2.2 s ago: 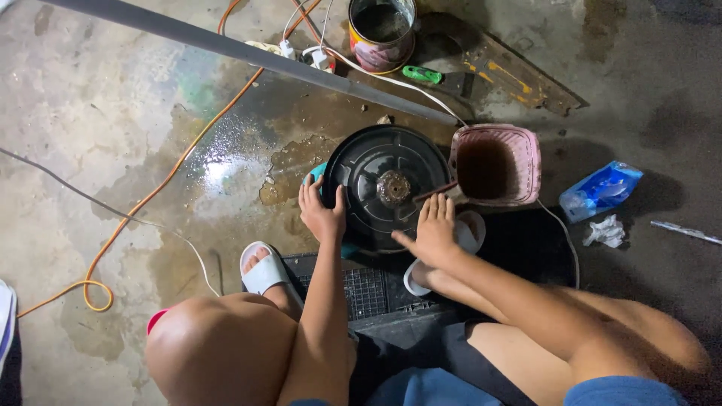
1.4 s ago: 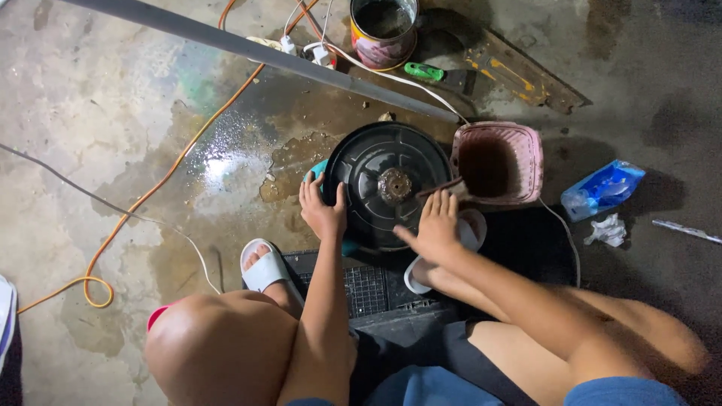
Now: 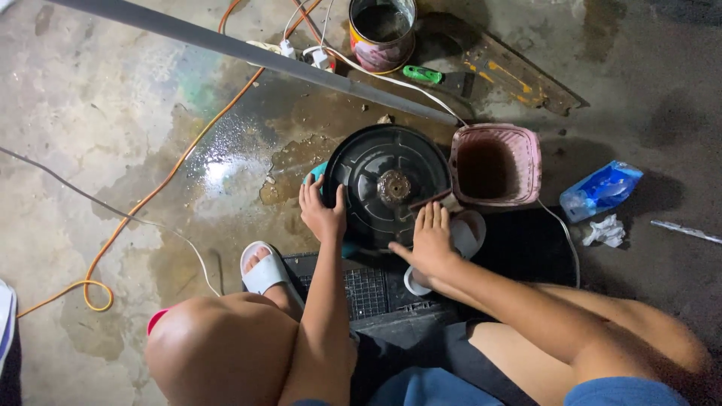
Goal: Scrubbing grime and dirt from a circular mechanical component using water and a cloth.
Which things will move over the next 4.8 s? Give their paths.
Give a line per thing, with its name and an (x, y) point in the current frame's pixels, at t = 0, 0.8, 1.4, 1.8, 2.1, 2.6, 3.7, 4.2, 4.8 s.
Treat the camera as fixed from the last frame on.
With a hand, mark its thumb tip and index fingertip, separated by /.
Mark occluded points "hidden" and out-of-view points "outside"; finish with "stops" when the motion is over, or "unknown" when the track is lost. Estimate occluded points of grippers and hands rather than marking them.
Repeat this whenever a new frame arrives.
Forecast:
brown folded sandpaper piece: (435, 204) (443, 195) (431, 212) (432, 215) (447, 193) (440, 206) (427, 210) (441, 189) (440, 189)
right hand: (388, 246)/(423, 211) (392, 237)/(430, 201) (382, 257)/(420, 217) (383, 257)/(419, 219) (395, 232)/(434, 200) (390, 244)/(427, 211) (395, 243)/(430, 211) (395, 232)/(429, 200) (398, 228)/(430, 195)

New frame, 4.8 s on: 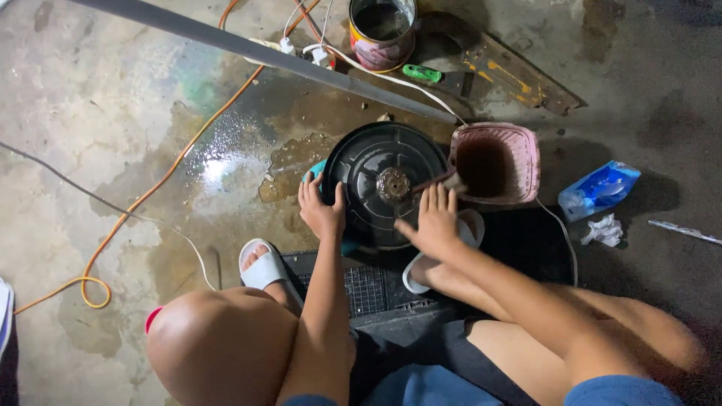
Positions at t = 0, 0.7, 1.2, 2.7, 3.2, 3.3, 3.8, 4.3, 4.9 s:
brown folded sandpaper piece: (438, 185) (438, 189) (443, 182) (419, 207) (413, 217) (414, 217) (414, 218) (428, 207) (425, 210)
right hand: (395, 224)/(427, 191) (395, 226)/(426, 193) (400, 228)/(428, 191) (385, 229)/(414, 197) (376, 242)/(405, 207) (378, 241)/(404, 206) (376, 248)/(400, 212) (391, 235)/(415, 203) (389, 236)/(416, 204)

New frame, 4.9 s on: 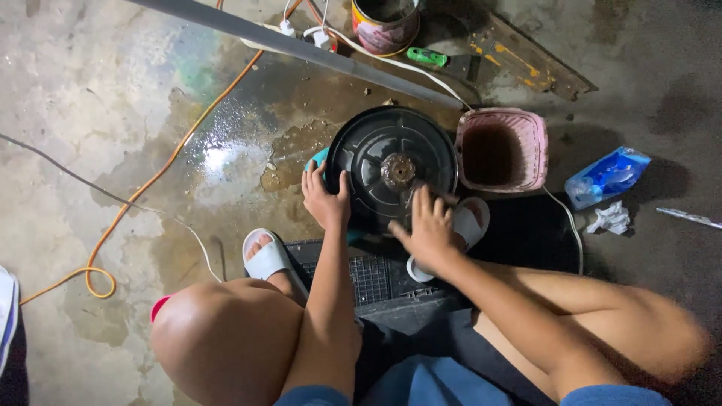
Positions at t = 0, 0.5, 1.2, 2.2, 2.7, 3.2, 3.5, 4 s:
brown folded sandpaper piece: (430, 196) (429, 198) (435, 195) (436, 192) (435, 193) (439, 186) (441, 182) (430, 200)

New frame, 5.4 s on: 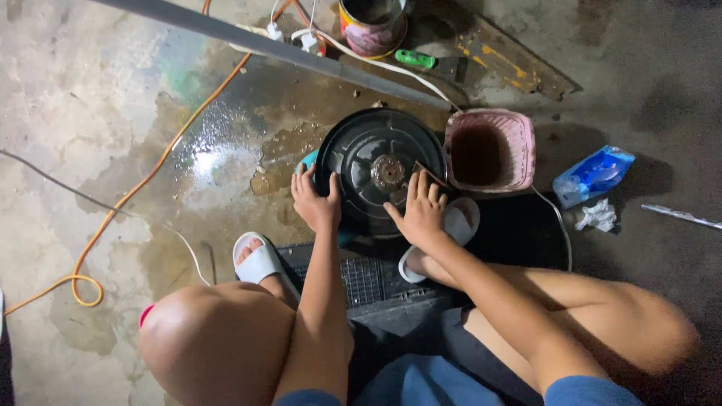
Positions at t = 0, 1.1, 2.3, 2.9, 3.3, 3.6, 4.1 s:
brown folded sandpaper piece: (428, 179) (435, 165) (405, 194) (405, 144) (396, 163) (386, 165) (392, 157)
right hand: (383, 209)/(414, 177) (391, 198)/(421, 165) (404, 215)/(399, 210) (424, 161)/(396, 160) (409, 177)/(389, 177) (399, 186)/(378, 184) (397, 203)/(382, 172)

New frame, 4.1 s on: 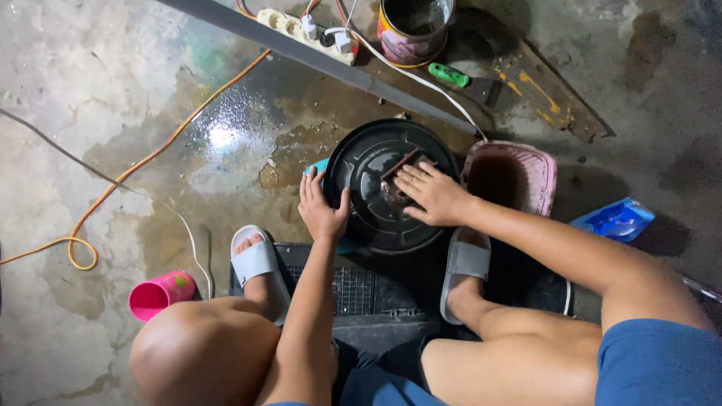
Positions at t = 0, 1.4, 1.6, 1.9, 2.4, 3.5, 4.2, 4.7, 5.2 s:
brown folded sandpaper piece: (406, 169) (408, 189) (410, 180) (411, 182) (414, 184) (407, 181) (406, 182) (412, 166) (411, 173)
right hand: (403, 218)/(392, 184) (393, 235)/(398, 189) (393, 232)/(400, 186) (395, 232)/(403, 186) (394, 229)/(405, 184) (386, 230)/(398, 187) (384, 231)/(399, 182) (386, 224)/(402, 176) (388, 224)/(402, 173)

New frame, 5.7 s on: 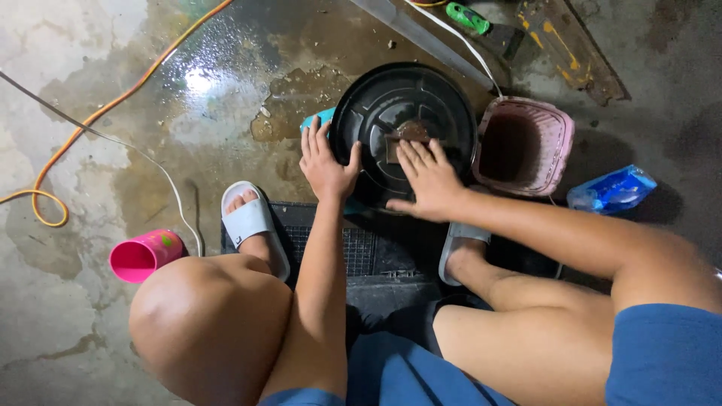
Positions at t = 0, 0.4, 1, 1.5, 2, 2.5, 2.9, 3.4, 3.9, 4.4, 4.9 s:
brown folded sandpaper piece: (408, 149) (427, 134) (431, 119) (442, 112) (416, 134) (408, 138) (406, 148) (409, 129) (408, 130) (410, 131) (409, 137)
right hand: (388, 202)/(401, 144) (403, 191)/(418, 137) (403, 173)/(424, 122) (449, 134)/(449, 120) (422, 164)/(405, 137) (387, 196)/(407, 144) (382, 204)/(405, 149) (384, 189)/(406, 138) stops

